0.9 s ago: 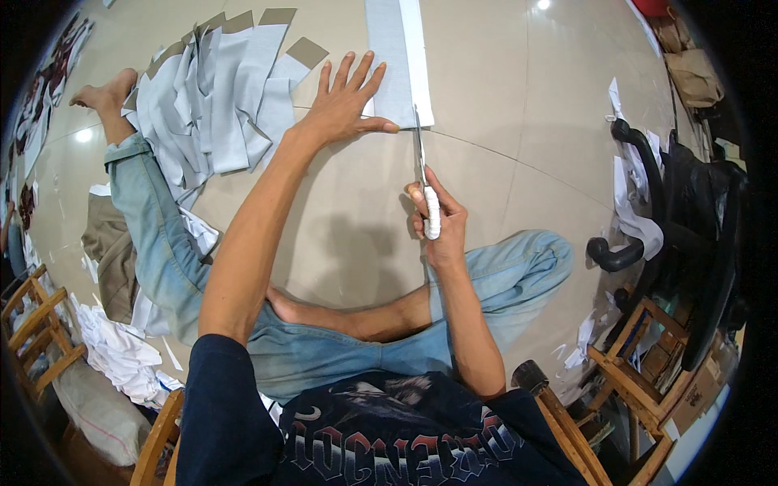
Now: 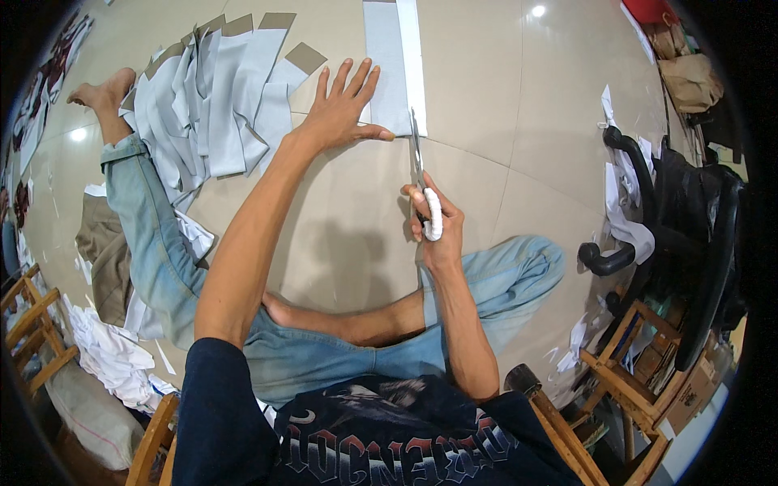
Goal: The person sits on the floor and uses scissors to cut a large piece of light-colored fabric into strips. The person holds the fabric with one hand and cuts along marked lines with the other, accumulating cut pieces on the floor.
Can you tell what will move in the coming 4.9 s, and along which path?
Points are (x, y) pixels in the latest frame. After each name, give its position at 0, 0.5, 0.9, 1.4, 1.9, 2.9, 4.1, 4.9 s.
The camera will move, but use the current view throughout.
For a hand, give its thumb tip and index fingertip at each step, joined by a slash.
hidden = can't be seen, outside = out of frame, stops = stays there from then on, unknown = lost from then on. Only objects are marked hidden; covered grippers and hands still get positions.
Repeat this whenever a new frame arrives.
scissors with white-wrapped handle: (423, 183) (418, 166) (419, 148) (416, 144) (415, 123) (414, 92) (410, 67) (414, 46)
right hand: (412, 194)/(419, 173) (407, 177)/(416, 155) (407, 158)/(416, 141) (404, 151)/(414, 134) (402, 127)/(412, 117) (401, 97)/(409, 90) (396, 71)/(406, 67) (406, 48)/(409, 49)

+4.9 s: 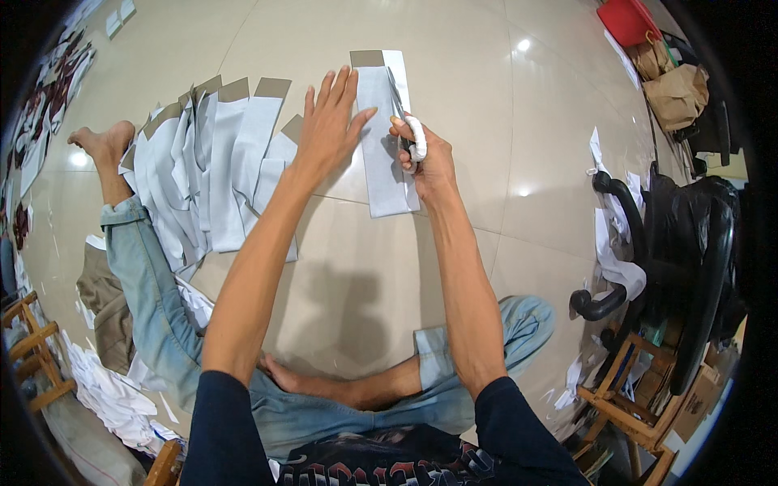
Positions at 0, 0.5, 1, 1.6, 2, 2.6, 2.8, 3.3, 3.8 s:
scissors with white-wrapped handle: (405, 118) (400, 112) (398, 112) (395, 99) (393, 99) (394, 92) (394, 91) (409, 138) (522, 248)
light gray fabric strip with khaki end: (379, 134) (379, 134) (379, 134) (379, 134) (379, 134) (379, 134) (379, 134) (379, 134) (382, 149)
left hand: (371, 113)/(353, 73) (365, 83)/(360, 55) unknown
right hand: (397, 123)/(400, 119) (391, 117)/(395, 113) (386, 120)/(394, 111) (383, 104)/(390, 100) (379, 102)/(387, 99) (379, 94)/(389, 90) (378, 95)/(389, 91) (402, 142)/(405, 133) (513, 261)/(527, 244)

